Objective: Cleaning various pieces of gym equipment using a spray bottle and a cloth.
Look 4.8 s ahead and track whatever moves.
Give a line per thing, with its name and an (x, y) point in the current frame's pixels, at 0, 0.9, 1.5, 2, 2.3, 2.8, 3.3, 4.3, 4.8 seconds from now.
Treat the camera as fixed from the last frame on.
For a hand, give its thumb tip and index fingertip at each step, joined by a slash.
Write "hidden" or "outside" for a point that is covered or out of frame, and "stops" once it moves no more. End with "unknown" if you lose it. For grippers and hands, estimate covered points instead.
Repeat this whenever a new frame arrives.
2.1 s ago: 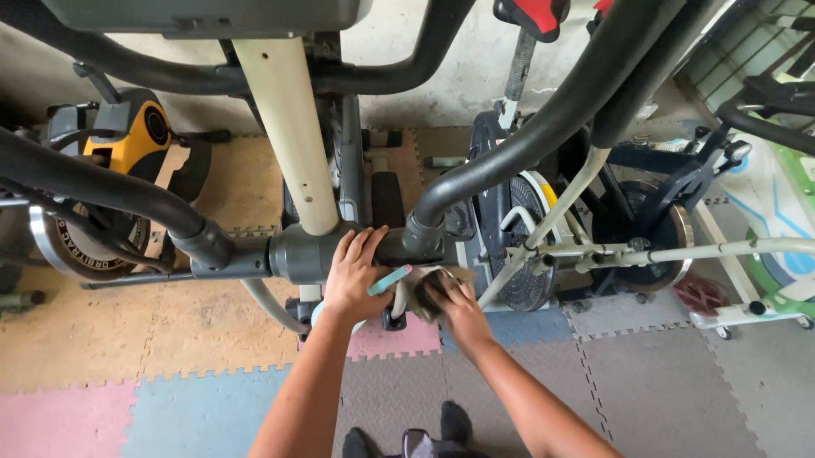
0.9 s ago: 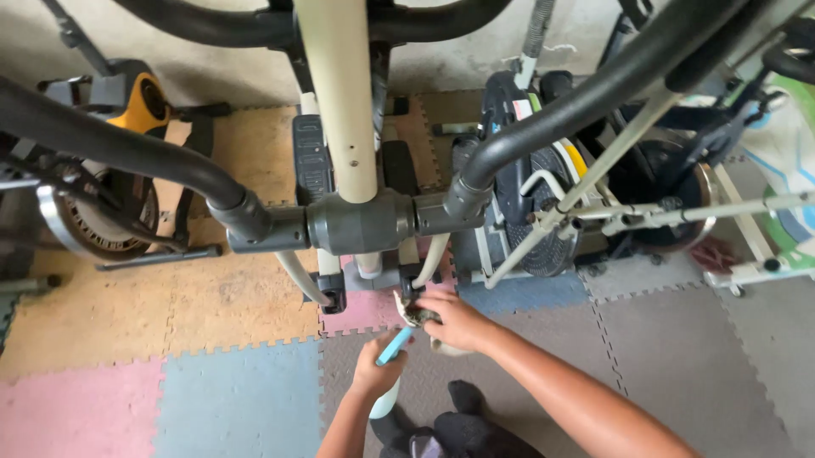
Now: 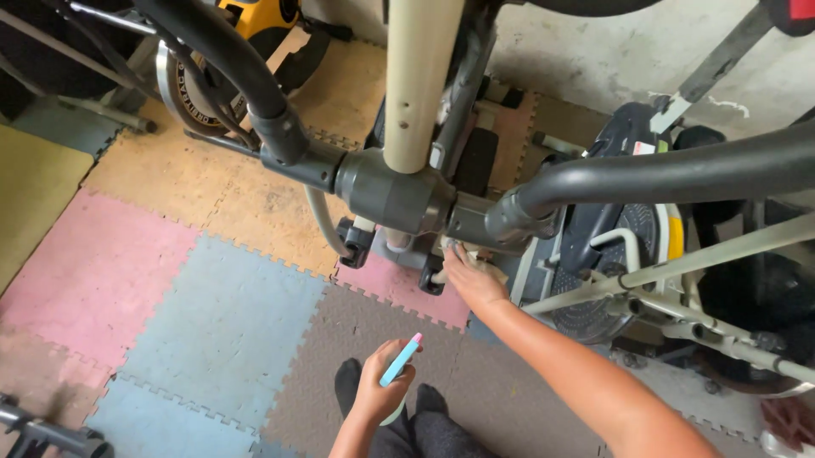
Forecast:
white spray bottle with teal and pink trigger head: (396, 379) (425, 284) (421, 278) (420, 296) (382, 368) (344, 416) (403, 358) (418, 317) (425, 310)
beige and dark gray cleaning cloth: (466, 260) (466, 283) (462, 268) (448, 329) (442, 358) (399, 412) (479, 273) (452, 273) (468, 288)
left hand: (406, 372)/(416, 351) (457, 271)/(464, 245) (451, 256)/(457, 235) (442, 292)/(454, 264) (408, 377)/(416, 353) (364, 424)/(375, 399) (412, 361)/(416, 340) (423, 313)/(426, 302) (431, 308)/(434, 298)
right hand: (466, 278)/(452, 254) (469, 275)/(472, 260) (462, 266)/(461, 267) (470, 320)/(458, 317) (451, 372)/(448, 370) (407, 414)/(401, 403) (489, 266)/(490, 258) (449, 285)/(448, 288) (456, 300)/(457, 289)

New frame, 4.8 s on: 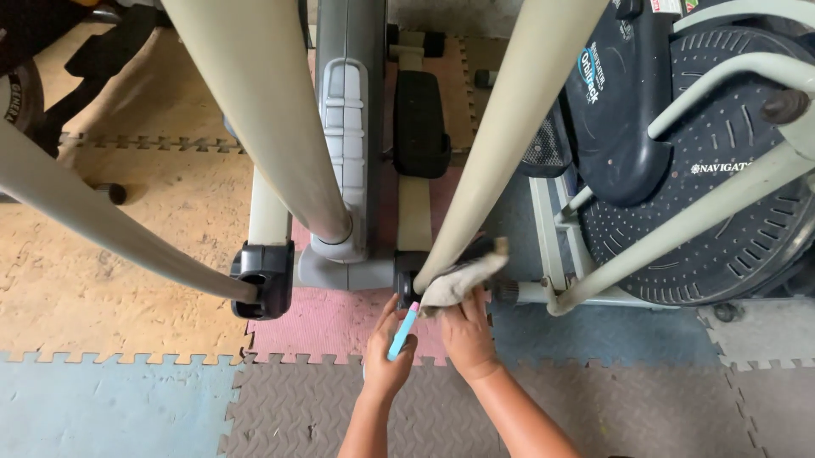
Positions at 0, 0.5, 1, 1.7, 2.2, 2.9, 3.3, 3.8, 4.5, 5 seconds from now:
white spray bottle with teal and pink trigger head: (396, 346) (418, 353) (408, 352) (406, 358) (412, 348) (372, 336) (357, 335) (373, 336) (418, 331) (421, 332)
beige and dark gray cleaning cloth: (463, 276) (421, 259) (404, 272) (405, 265) (455, 342) (422, 300) (409, 266) (412, 310) (439, 301) (446, 303)
left hand: (407, 339)/(407, 319) (426, 345)/(436, 321) (425, 346)/(433, 325) (431, 348)/(437, 326) (423, 343)/(430, 322) (378, 321)/(371, 299) (365, 325)/(357, 301) (383, 330)/(378, 306) (429, 328)/(432, 310) (428, 328)/(433, 308)
right hand: (447, 306)/(445, 283) (447, 291)/(441, 269) (430, 281)/(417, 273) (428, 263)/(413, 255) (447, 319)/(431, 330) (405, 322)/(399, 307) (394, 294)/(399, 272) (424, 350)/(421, 338) (448, 275)/(431, 294) (454, 277)/(438, 280)

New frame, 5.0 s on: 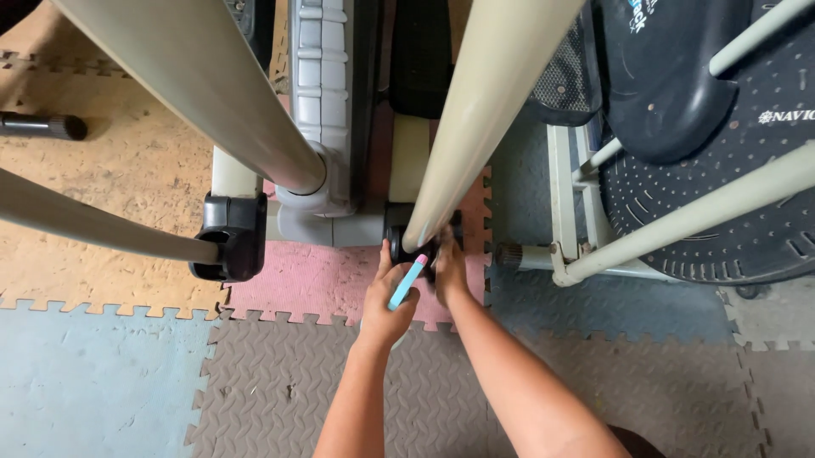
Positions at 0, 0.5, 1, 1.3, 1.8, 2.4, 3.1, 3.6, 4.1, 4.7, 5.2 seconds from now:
white spray bottle with teal and pink trigger head: (400, 296) (399, 314) (432, 344) (442, 381) outside outside hidden hidden hidden hidden hidden
beige and dark gray cleaning cloth: (437, 258) (430, 300) (458, 304) (478, 354) outside outside hidden hidden hidden hidden hidden
left hand: (409, 293)/(416, 270) (410, 302)/(418, 271) (445, 333)/(441, 291) (456, 389)/(451, 338) outside outside unknown
right hand: (448, 231)/(430, 232) (440, 259)/(425, 282) (478, 275)/(450, 280) (483, 337)/(468, 328) outside/(473, 450) outside unknown

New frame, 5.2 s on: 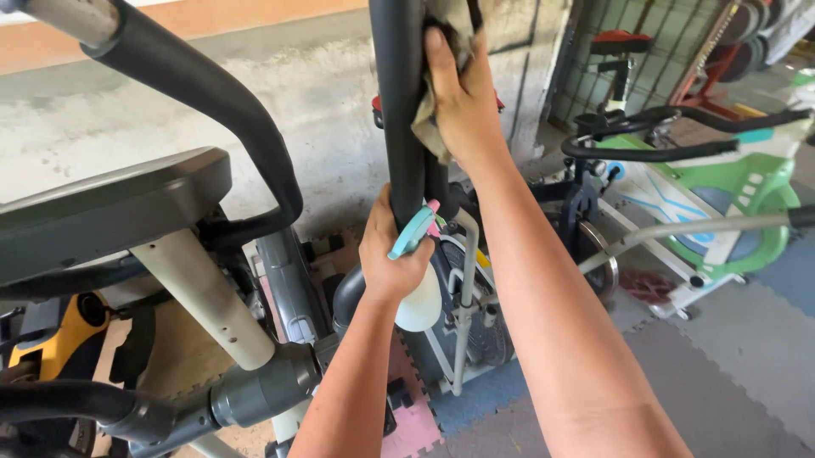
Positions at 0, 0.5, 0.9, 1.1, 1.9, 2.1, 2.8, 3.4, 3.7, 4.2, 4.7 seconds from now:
white spray bottle with teal and pink trigger head: (416, 272) (417, 252) (410, 243) (409, 242) (424, 252) (450, 277) (463, 268) (468, 237) (466, 233) (467, 228) (483, 253)
beige and dark gray cleaning cloth: (442, 76) (455, 186) (438, 183) (436, 192) (458, 270) (461, 203) (483, 237) (452, 231) (447, 277) (455, 320) (476, 296)
left hand: (423, 233)/(390, 182) (423, 219)/(388, 164) (408, 216)/(372, 172) (401, 218)/(366, 180) (419, 236)/(377, 193) (442, 267)/(398, 230) (471, 249)/(480, 214) (470, 226)/(474, 197) (465, 230)/(465, 196) (463, 223)/(460, 192) (487, 249)/(483, 222)
right hand: (436, 43)/(442, 16) (445, 190)/(452, 156) (443, 176)/(423, 185) (430, 204)/(427, 170) (454, 259)/(455, 255) (458, 224)/(465, 187) (475, 254)/(490, 216) (443, 255)/(442, 227) (442, 295)/(435, 273) (459, 330)/(452, 308) (449, 278)/(438, 278)

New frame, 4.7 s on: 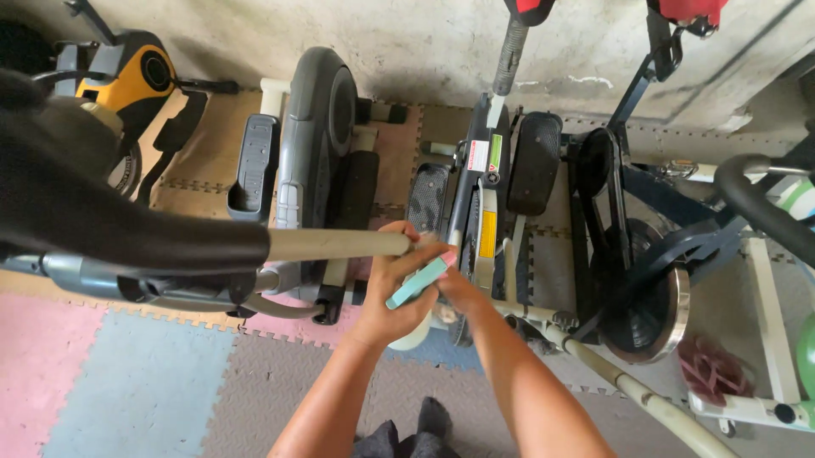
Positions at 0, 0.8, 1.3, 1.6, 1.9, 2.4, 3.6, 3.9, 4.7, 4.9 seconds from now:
white spray bottle with teal and pink trigger head: (414, 296) (424, 295) (421, 288) (416, 290) (418, 295) (371, 395) outside outside (527, 446) (502, 413)
beige and dark gray cleaning cloth: (439, 299) (416, 335) (403, 354) (411, 346) (419, 337) (443, 390) outside outside (623, 362) (593, 348)
left hand: (432, 290)/(447, 252) (441, 292)/(458, 260) (432, 289)/(449, 253) (431, 286)/(445, 249) (431, 288)/(449, 255) (399, 382)/(406, 349) outside outside (545, 433)/(560, 407) (520, 399)/(534, 375)
right hand: (420, 262)/(415, 249) (409, 265)/(406, 265) (414, 305)/(414, 303) (411, 285)/(398, 281) (430, 307)/(408, 305) (475, 370)/(440, 358) outside/(551, 457) outside (635, 366)/(627, 348) (625, 357)/(618, 346)

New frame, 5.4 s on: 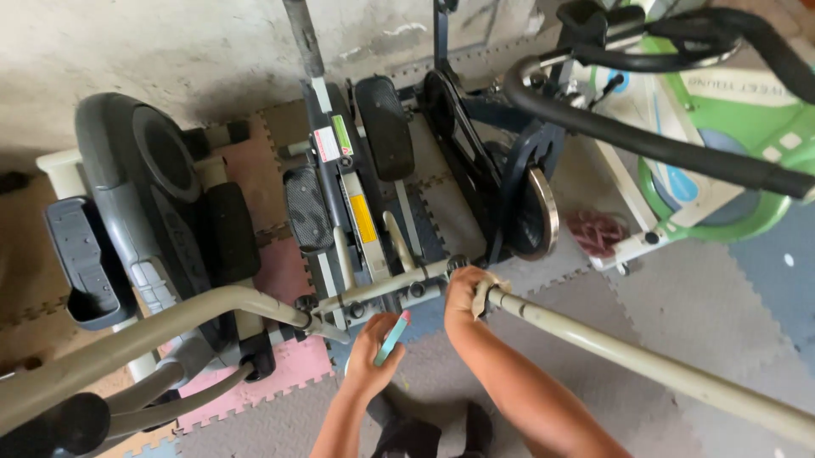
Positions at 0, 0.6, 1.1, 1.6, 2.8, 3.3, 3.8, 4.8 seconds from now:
white spray bottle with teal and pink trigger head: (385, 347) (386, 321) (372, 340) (364, 357) (353, 354) (334, 391) (311, 418) (310, 390)
beige and dark gray cleaning cloth: (484, 295) (429, 278) (469, 279) (389, 309) (400, 270) (375, 347) (355, 375) (349, 303)
left hand: (397, 345)/(401, 321) (397, 323)/(406, 302) (386, 336)/(390, 309) (389, 348)/(384, 329) (363, 350)/(355, 326) (345, 382)/(341, 356) (335, 407)/(330, 381) (322, 383)/(318, 357)
right hand: (488, 283)/(485, 278) (433, 288)/(438, 262) (442, 267)/(449, 258) (409, 301)/(396, 308) (387, 272)/(390, 254) (380, 326)/(368, 330) (367, 351)/(353, 358) (365, 325)/(344, 303)

